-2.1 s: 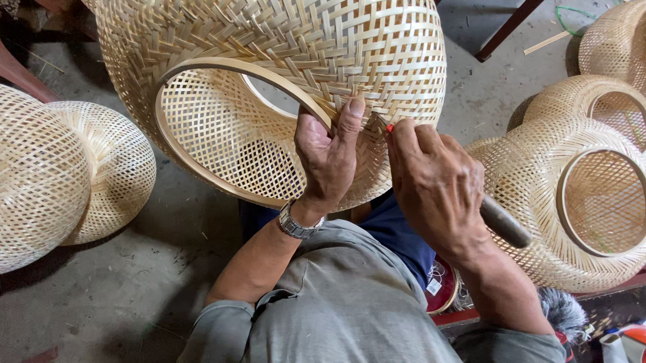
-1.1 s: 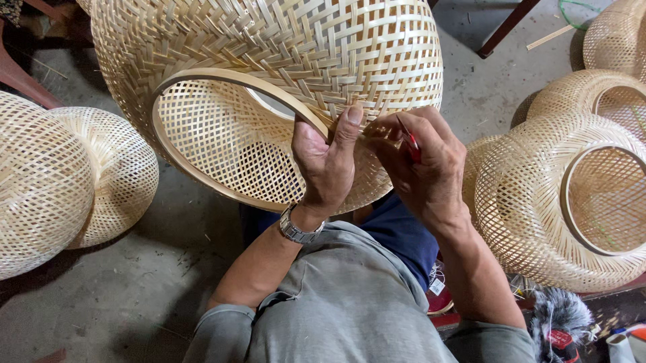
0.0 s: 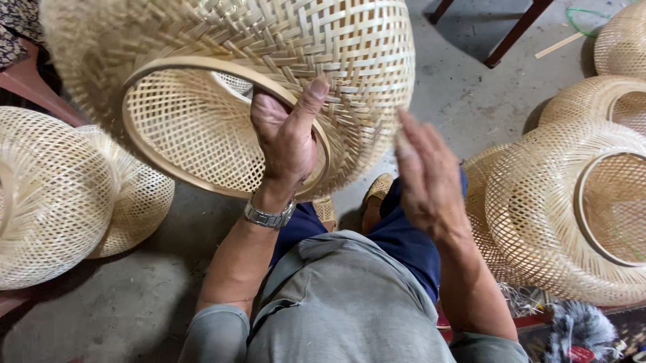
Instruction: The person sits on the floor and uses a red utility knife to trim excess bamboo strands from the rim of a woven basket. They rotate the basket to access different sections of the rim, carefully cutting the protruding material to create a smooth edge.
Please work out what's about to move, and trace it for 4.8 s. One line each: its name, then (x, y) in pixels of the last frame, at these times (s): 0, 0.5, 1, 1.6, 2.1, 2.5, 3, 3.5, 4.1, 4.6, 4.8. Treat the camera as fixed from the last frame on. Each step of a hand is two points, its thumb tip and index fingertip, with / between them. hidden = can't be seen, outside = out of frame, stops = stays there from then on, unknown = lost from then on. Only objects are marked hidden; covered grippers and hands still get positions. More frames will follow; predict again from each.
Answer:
round woven bamboo basket: (230, 73) (213, 84) (211, 81) (207, 77) (208, 74) (214, 78) (214, 79) (228, 81) (235, 84) (245, 92) (244, 92)
red knife with long dark handle: (416, 171) (363, 146) (362, 137) (394, 137) (344, 115) (342, 123) (401, 121) (394, 141) (387, 126) (410, 137) (413, 144)
left hand: (320, 85)/(306, 85) (314, 97)/(302, 88) (319, 94)/(308, 85) (276, 82)/(256, 65) (294, 84)/(272, 65) (304, 85)/(290, 69) (288, 87)/(267, 63) (282, 90)/(281, 85) (301, 103)/(271, 68) (321, 115)/(313, 106) (323, 126)/(294, 105)
right hand: (396, 139)/(400, 103) (349, 140)/(372, 86) (348, 122)/(361, 78) (386, 113)/(398, 69) (328, 114)/(339, 52) (327, 120)/(333, 65) (395, 92)/(399, 53) (372, 122)/(370, 93) (365, 117)/(370, 78) (366, 118)/(392, 64) (373, 123)/(399, 70)

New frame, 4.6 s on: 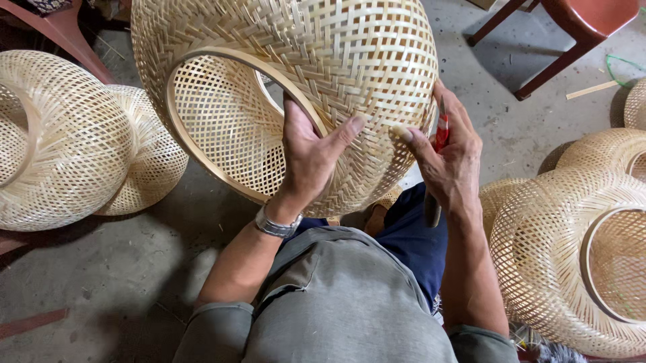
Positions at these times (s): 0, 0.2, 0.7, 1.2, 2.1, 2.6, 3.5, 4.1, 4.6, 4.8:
round woven bamboo basket: (287, 86) (286, 86) (295, 82) (264, 80) (270, 82) (263, 83) (260, 82) (262, 80) stops
red knife with long dark handle: (438, 156) (439, 163) (433, 192) (417, 167) (405, 181) (406, 179) (415, 165) (417, 164) (422, 174) (426, 172)
left hand: (357, 120)/(349, 110) (358, 131)/(332, 106) (320, 34)/(318, 14) (328, 70)/(310, 76) (348, 106)/(317, 67) (337, 105)/(308, 66) (339, 104)/(306, 74) (327, 102)/(291, 67) (344, 106)/(320, 72) (350, 106)/(326, 82)
right hand: (399, 130)/(433, 82) (404, 136)/(438, 89) (405, 158)/(439, 124) (406, 156)/(413, 123) (393, 174)/(399, 147) (392, 172)/(397, 160) (390, 143)/(425, 103) (388, 145)/(411, 101) (409, 162)/(433, 113) (410, 164)/(426, 125)

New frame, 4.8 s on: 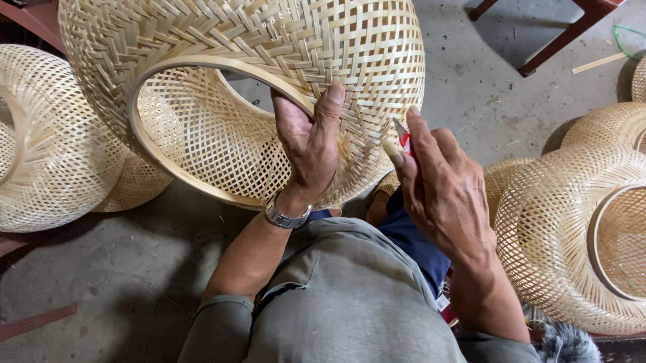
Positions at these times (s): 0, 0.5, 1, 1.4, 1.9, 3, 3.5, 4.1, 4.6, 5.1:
round woven bamboo basket: (242, 73) (238, 75) (242, 75) (235, 75) (229, 74) (225, 77) stops
red knife with long dark handle: (416, 161) (419, 175) (393, 166) (405, 169) (383, 152) (372, 145) (433, 142) (384, 142) (391, 152) (376, 147)
left hand: (334, 95)/(308, 69) (340, 102)/(306, 71) (346, 104)/(318, 78) (353, 100)/(320, 74) (349, 99)/(306, 67) (353, 89)/(314, 64) (320, 87)/(274, 56) (329, 95)/(294, 68) (333, 94)/(299, 69) (331, 91)/(289, 65)
right hand: (399, 154)/(415, 111) (381, 159)/(400, 111) (374, 158)/(383, 104) (369, 158)/(368, 117) (371, 146)/(390, 91) (365, 135)/(373, 103) (413, 127)/(440, 83) (357, 138)/(382, 73) (358, 136)/(358, 87) (349, 135)/(356, 91)

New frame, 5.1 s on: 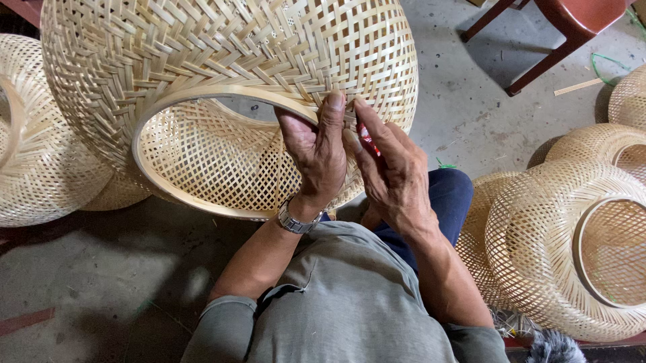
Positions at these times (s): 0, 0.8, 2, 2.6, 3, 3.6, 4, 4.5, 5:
round woven bamboo basket: (229, 86) (224, 86) (211, 90) (251, 87) (249, 74) (233, 80) (236, 76) (237, 77) (256, 79)
red knife with long dark handle: (378, 156) (372, 150) (466, 177) (428, 164) (397, 177) (375, 163) (401, 167) (376, 158) (425, 180)
left hand: (335, 102)/(295, 75) (333, 99)/(314, 84) (303, 98)/(291, 78) (291, 51)/(293, 66) (327, 89)/(327, 91) (327, 96)/(324, 94) (306, 87)/(307, 82) (308, 88)/(308, 79) (288, 77)/(292, 83)
right hand: (351, 144)/(359, 103) (351, 137)/(365, 94) (461, 124)/(462, 131) (414, 130)/(431, 108) (382, 149)/(408, 104) (360, 138)/(383, 100) (387, 138)/(411, 98) (356, 146)/(385, 99) (437, 121)/(457, 91)

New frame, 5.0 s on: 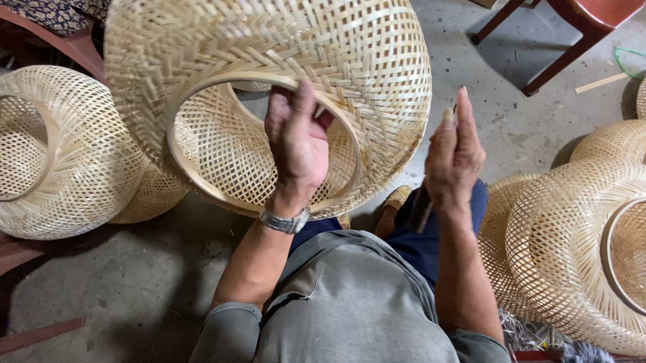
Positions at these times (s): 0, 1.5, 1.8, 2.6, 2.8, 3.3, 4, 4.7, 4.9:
round woven bamboo basket: (268, 86) (277, 89) (282, 87) (280, 89) (281, 89) (285, 87) (271, 92) (265, 95) (263, 92)
red knife with long dark handle: (436, 176) (463, 182) (477, 203) (452, 197) (454, 197) (458, 197) (429, 177) (481, 243) (470, 245)
left hand: (296, 83)/(301, 88) (334, 87)/(324, 65) (342, 95)/(333, 70) (364, 118)/(361, 121) (366, 123)/(364, 118) (364, 124)/(356, 113) (378, 135)/(369, 133) (399, 152)/(398, 142) (398, 149)/(398, 143)
right hand: (446, 118)/(463, 87) (389, 159)/(401, 106) (391, 167)/(401, 105) (398, 162)/(406, 142) (395, 161)/(405, 147) (397, 160)/(407, 148) (417, 157)/(411, 152) (430, 152)/(436, 181) (425, 151)/(436, 188)

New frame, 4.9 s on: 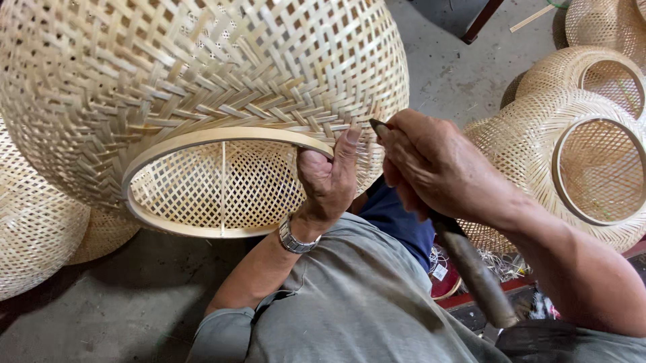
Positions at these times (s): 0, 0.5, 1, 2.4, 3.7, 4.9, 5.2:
round woven bamboo basket: (202, 97) (198, 97) (197, 99) (246, 102) (208, 88) (247, 83) (310, 46)
red knife with long dark handle: (442, 220) (405, 201) (416, 216) (420, 183) (368, 165) (390, 220) (373, 225)
left hand: (357, 134)/(358, 127) (330, 124)/(319, 113) (346, 126)/(343, 125) (152, 112)/(202, 95) (295, 92)/(290, 118) (352, 95)/(346, 104) (379, 149)/(370, 154)
right hand: (383, 132)/(401, 168) (364, 139)/(365, 147) (373, 142)/(382, 151) (383, 152)/(415, 103) (328, 160)/(349, 107) (391, 160)/(376, 175) (375, 152)/(358, 156)

